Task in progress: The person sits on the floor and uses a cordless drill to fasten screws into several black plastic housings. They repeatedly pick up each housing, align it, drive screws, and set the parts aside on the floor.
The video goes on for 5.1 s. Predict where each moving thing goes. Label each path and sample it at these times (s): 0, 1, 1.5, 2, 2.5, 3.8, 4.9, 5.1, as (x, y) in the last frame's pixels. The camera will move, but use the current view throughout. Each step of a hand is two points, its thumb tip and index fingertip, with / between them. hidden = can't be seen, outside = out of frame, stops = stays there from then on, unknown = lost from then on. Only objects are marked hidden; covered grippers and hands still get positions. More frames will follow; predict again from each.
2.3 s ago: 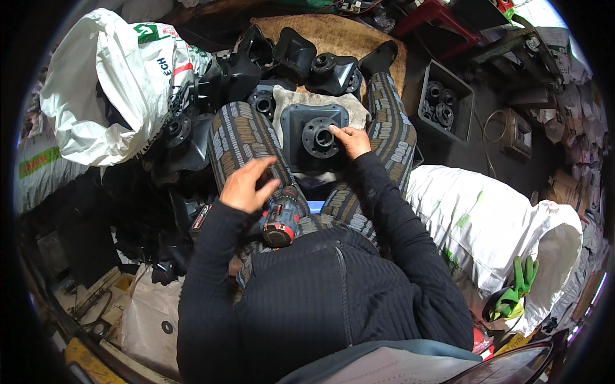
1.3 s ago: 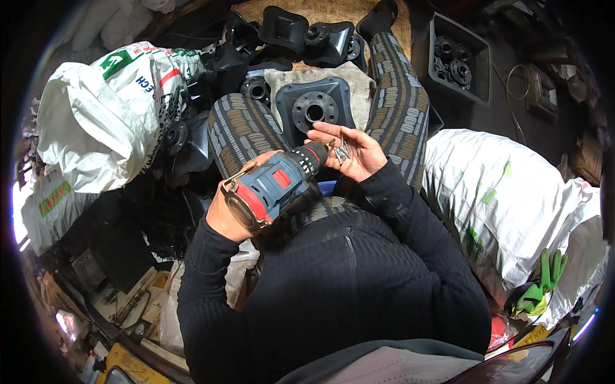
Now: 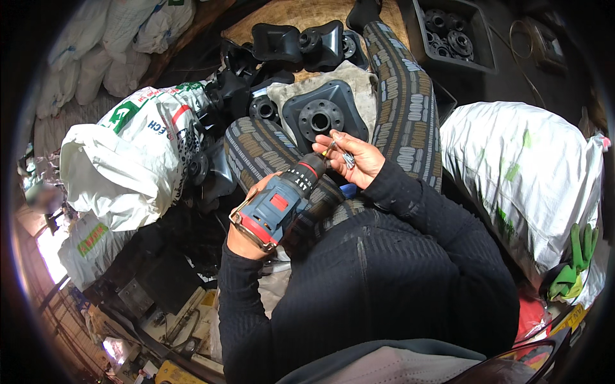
blue and red cordless drill: (276, 204) (259, 156) (250, 141) (252, 135) (267, 141) (300, 202) (295, 210) (278, 204)
handful of silver screws: (348, 159) hidden hidden hidden hidden (364, 140) (346, 159) (339, 153)
left hand: (287, 213)/(286, 185) (271, 178)/(269, 155) (262, 168)/(259, 144) (263, 163)/(256, 139) (268, 167)/(273, 136) (309, 210)/(318, 190) (297, 222)/(302, 193) (288, 217)/(295, 194)
right hand: (338, 132)/(328, 135) (331, 115)/(335, 123) (327, 117)/(333, 126) (325, 120)/(333, 130) (330, 133)/(338, 136) (369, 121)/(347, 113) (350, 151)/(337, 144) (353, 141)/(341, 140)

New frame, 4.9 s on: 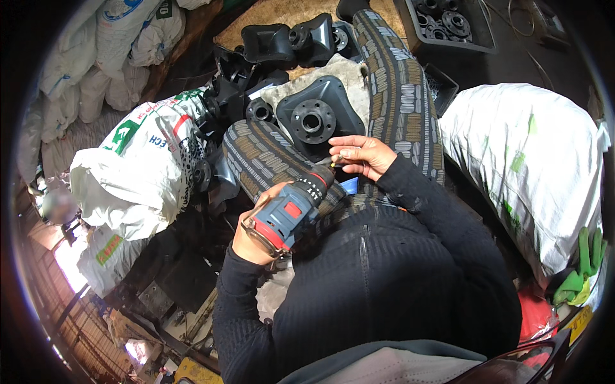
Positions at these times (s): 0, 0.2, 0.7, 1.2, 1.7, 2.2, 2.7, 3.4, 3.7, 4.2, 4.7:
blue and red cordless drill: (287, 214) (271, 210) (265, 178) (281, 180) (269, 182) (304, 210) (301, 211) (287, 211) (279, 212) (272, 211) (272, 209)
handful of silver screws: (341, 157) (335, 151) hidden hidden hidden (360, 146) (358, 152) (360, 137) (361, 141) hidden hidden
left hand: (293, 224)/(295, 196) (284, 219)/(288, 198) (276, 196)/(273, 172) (286, 197)/(282, 169) (282, 198)/(282, 177) (310, 218)/(317, 190) (307, 218)/(315, 195) (299, 220)/(304, 200) (297, 219)/(302, 203) (292, 221)/(295, 205) (291, 218)/(293, 197)
right hand: (344, 149)/(331, 142) (348, 138)/(337, 137) (331, 119)/(333, 123) (332, 121)/(334, 125) (348, 115)/(340, 113) (359, 135)/(345, 114) (353, 132)/(342, 111) (352, 137)/(342, 117) (355, 149)/(339, 130) (353, 144)/(334, 139) (347, 147)/(339, 145)

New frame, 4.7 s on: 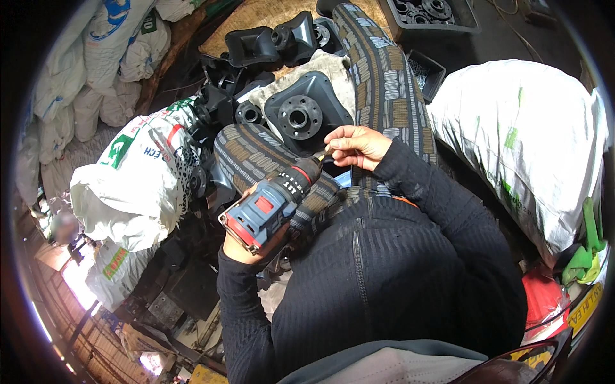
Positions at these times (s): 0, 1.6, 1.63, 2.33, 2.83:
blue and red cordless drill: (263, 209) (284, 163) (282, 163) (299, 203) (289, 201)
left hand: (283, 217)/(283, 195) (294, 182)/(292, 160) (294, 181)/(292, 159) (308, 212)/(308, 183) (297, 208)/(297, 187)
right hand: (334, 140)/(326, 140) (315, 117)/(314, 119) (317, 116)/(315, 118) (348, 125)/(334, 107) (342, 128)/(329, 112)

